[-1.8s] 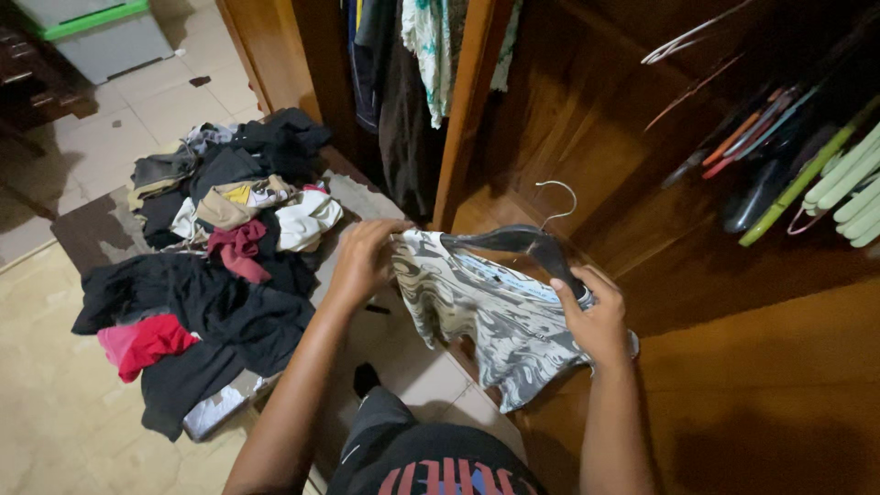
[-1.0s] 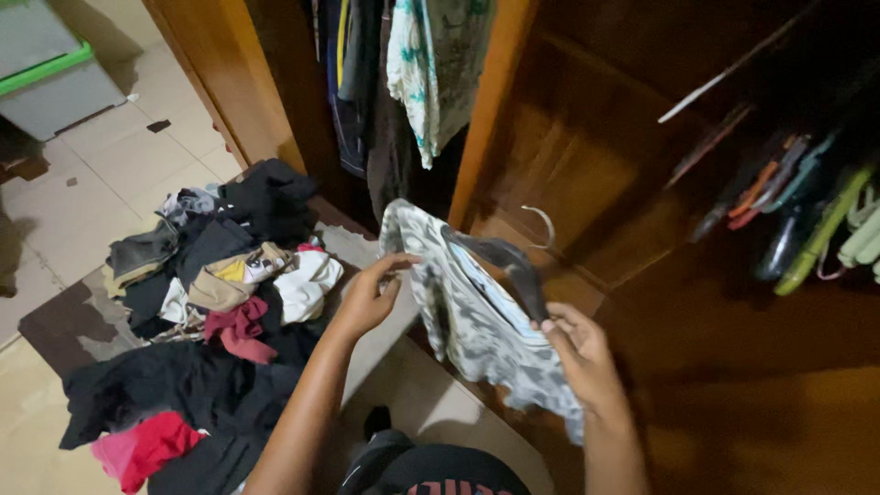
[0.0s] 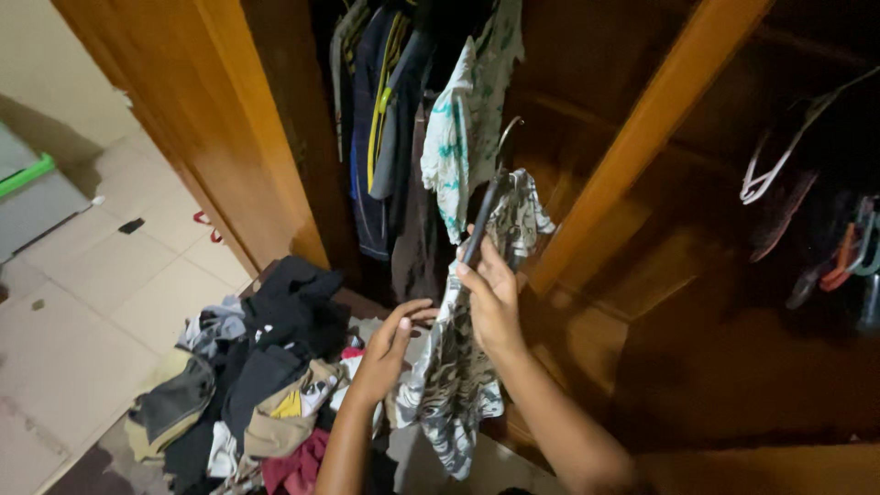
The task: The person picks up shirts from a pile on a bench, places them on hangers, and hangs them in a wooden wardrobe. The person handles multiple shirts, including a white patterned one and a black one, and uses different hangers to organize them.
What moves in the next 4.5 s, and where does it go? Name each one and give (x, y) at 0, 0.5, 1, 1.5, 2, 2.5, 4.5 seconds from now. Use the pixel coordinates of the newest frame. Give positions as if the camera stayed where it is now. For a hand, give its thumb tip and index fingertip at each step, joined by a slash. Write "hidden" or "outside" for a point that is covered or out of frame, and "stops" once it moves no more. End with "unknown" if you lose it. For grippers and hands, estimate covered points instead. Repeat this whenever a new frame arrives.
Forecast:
white and grey patterned shirt: (465, 351) (456, 228) (469, 153) (489, 85) (488, 98) (467, 158) (436, 218)
dark hanger with metal hook: (490, 203) (499, 124) (515, 54) outside outside outside hidden
left hand: (408, 319)/(428, 305) (393, 262)/(414, 257) (421, 201)/(440, 196) (434, 177)/(461, 173) (445, 190)/(456, 180) (406, 206)/(435, 202) outside/(301, 476)
right hand: (458, 268)/(469, 226) (467, 179)/(486, 150) (491, 118)/(505, 90) (511, 42)/(523, 13) outside (511, 21)/(508, 17) outside

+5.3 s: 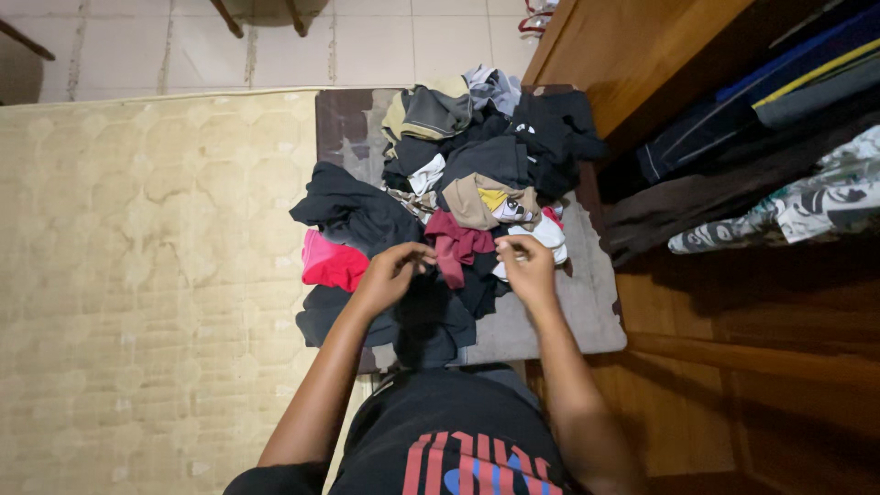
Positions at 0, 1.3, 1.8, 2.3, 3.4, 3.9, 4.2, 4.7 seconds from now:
black CHANGE T-shirt: (371, 227) (374, 238) (372, 247) (416, 268) (487, 326) (493, 293) (431, 326) (424, 293)
left hand: (414, 263)/(432, 254) (399, 278)/(370, 256) (412, 273)/(390, 265) (402, 294)/(396, 269) (474, 332)/(481, 314) (362, 309)/(354, 294) (372, 318)/(381, 299) (355, 295)/(357, 274)
right hand: (499, 242)/(498, 238) (443, 297)/(449, 296) (394, 315)/(411, 274) (499, 272)/(495, 250) (558, 313)/(559, 292) (584, 215)/(586, 199) (514, 212)/(505, 189) (488, 280)/(465, 249)

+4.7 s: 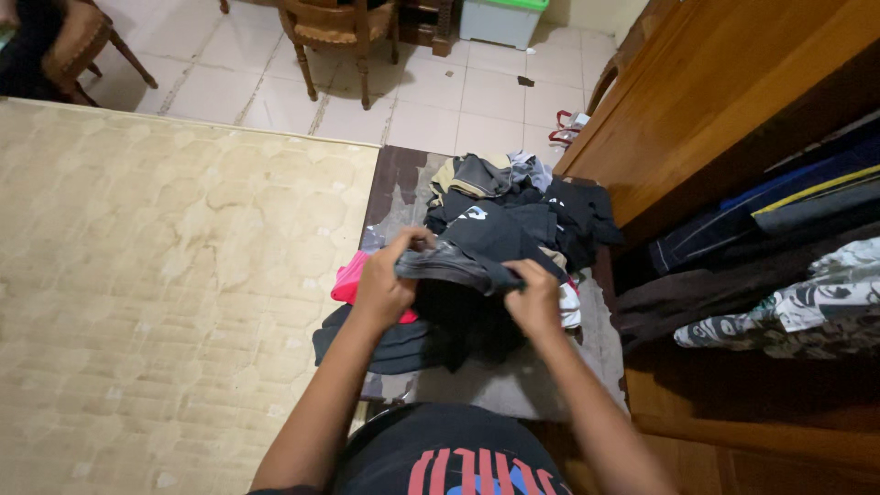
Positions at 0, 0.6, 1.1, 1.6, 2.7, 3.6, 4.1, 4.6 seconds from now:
black CHANGE T-shirt: (467, 282) (551, 356) (533, 476) outside (429, 484) (387, 403) (403, 399) (445, 405)
black garment with purple print: hidden hidden hidden hidden (443, 395) (543, 255) (494, 268) (494, 268)
left hand: (422, 257)/(429, 239) (435, 335)/(444, 318) (398, 475)/(398, 462) outside outside (349, 392)/(346, 380) (394, 384)/(394, 370) (364, 406)/(358, 395)
right hand: (518, 291)/(504, 259) (753, 384)/(734, 392) outside outside (488, 416)/(488, 422) (585, 246)/(587, 239) (418, 402)/(410, 365) (552, 363)/(553, 355)

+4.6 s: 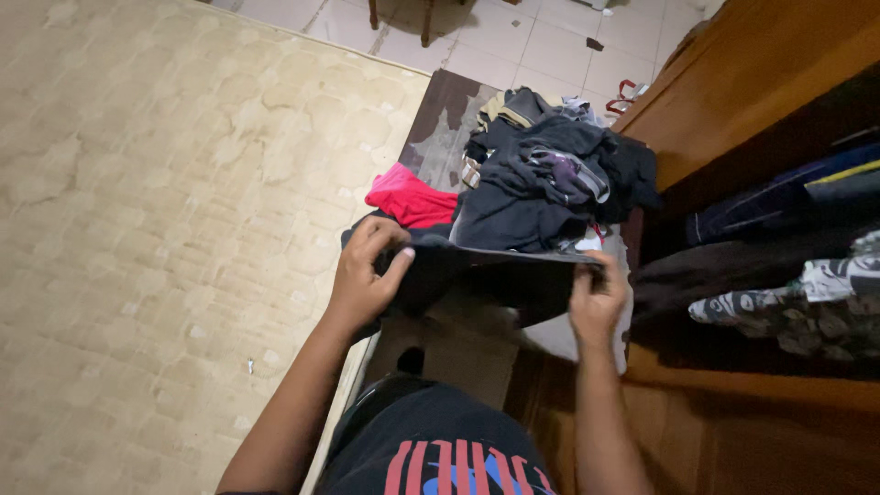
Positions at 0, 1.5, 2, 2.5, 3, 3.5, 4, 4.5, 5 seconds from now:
black CHANGE T-shirt: (474, 275) (614, 494) (547, 481) (527, 442) (485, 417) (476, 401) (477, 399) (514, 423) (534, 423)
left hand: (406, 250)/(402, 240) outside (560, 440)/(561, 412) (556, 425)/(545, 408) (465, 374)/(457, 361) (514, 393)/(503, 380) (484, 360)/(473, 347) (436, 330)/(430, 324) (442, 343)/(434, 338)
right hand: (579, 265)/(582, 256) (699, 422)/(699, 422) (566, 439)/(583, 398) (541, 421)/(551, 397) (611, 409)/(609, 402) (447, 412)/(462, 382) (530, 404)/(539, 393) (619, 434)/(625, 414) (652, 412)/(660, 408)

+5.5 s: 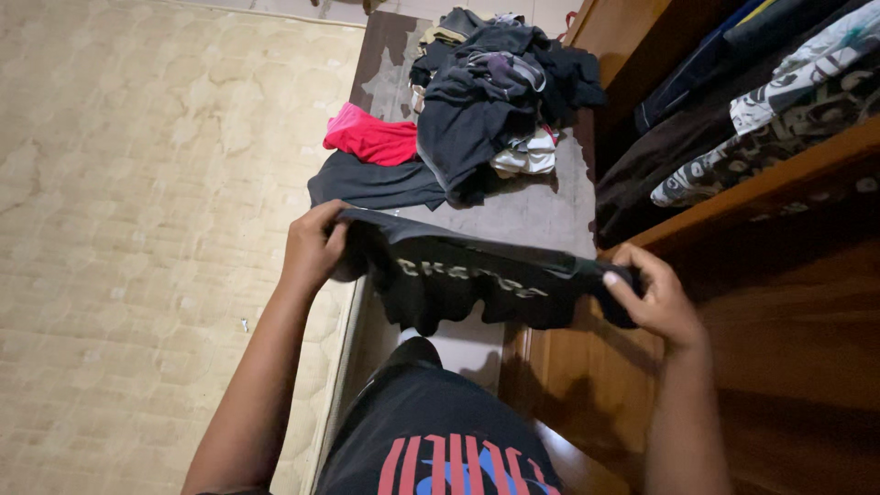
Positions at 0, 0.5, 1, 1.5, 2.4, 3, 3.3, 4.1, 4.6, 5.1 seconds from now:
black CHANGE T-shirt: (467, 278) (469, 270) (477, 267) (480, 195) (474, 148) (476, 130) (485, 126) stops
left hand: (343, 221)/(350, 207) (329, 227)/(336, 210) (326, 212)/(324, 207) (347, 105)/(340, 108) (398, 46)/(394, 51) (424, 44)/(423, 36) (452, 47)/(454, 46) (532, 136)/(535, 147) (616, 222)/(620, 227) (786, 323)/(827, 325)
right hand: (606, 275)/(618, 278) (607, 250)/(616, 249) (640, 239)/(648, 240) (630, 139)/(641, 140) (574, 77)/(574, 84) (559, 70)/(561, 65) (559, 95)/(559, 93) (595, 209)/(582, 212) (662, 292)/(644, 288) (797, 382)/(776, 370)

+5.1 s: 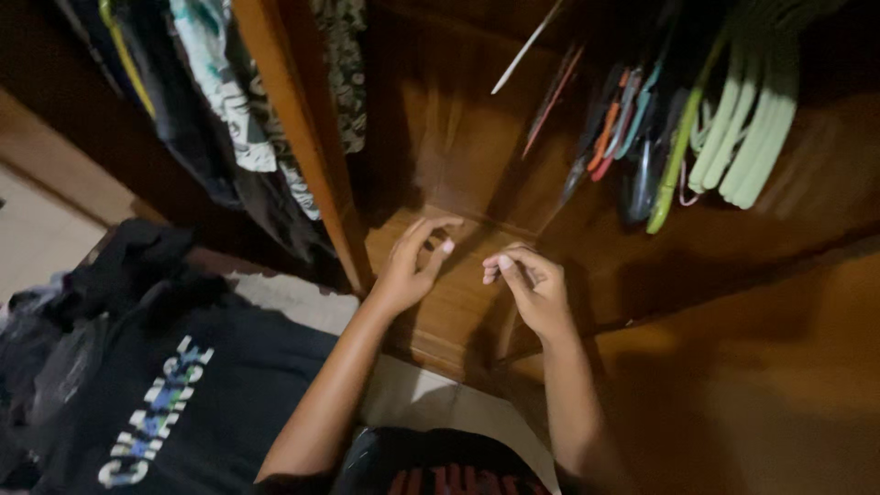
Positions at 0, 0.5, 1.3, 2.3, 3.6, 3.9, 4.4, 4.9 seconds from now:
white plastic hanger: (529, 44) (529, 44) (541, 9) (463, 72) (449, 97) (446, 94) (438, 105) (423, 111)
black plastic hanger: hidden hidden hidden (599, 43) (600, 69) stops
left hand: (450, 246)/(456, 221) (528, 105)/(491, 45) (519, 57)/(524, 58) (413, 157)/(429, 158) (361, 164)/(386, 173) (359, 160)/(385, 171) (349, 167)/(376, 177) (334, 175)/(364, 180)
right hand: (500, 259)/(488, 266) (530, 200)/(518, 207) (536, 195)/(522, 201) (464, 224)/(454, 232) (645, 63)/(611, 68) (650, 61)/(615, 68) stops

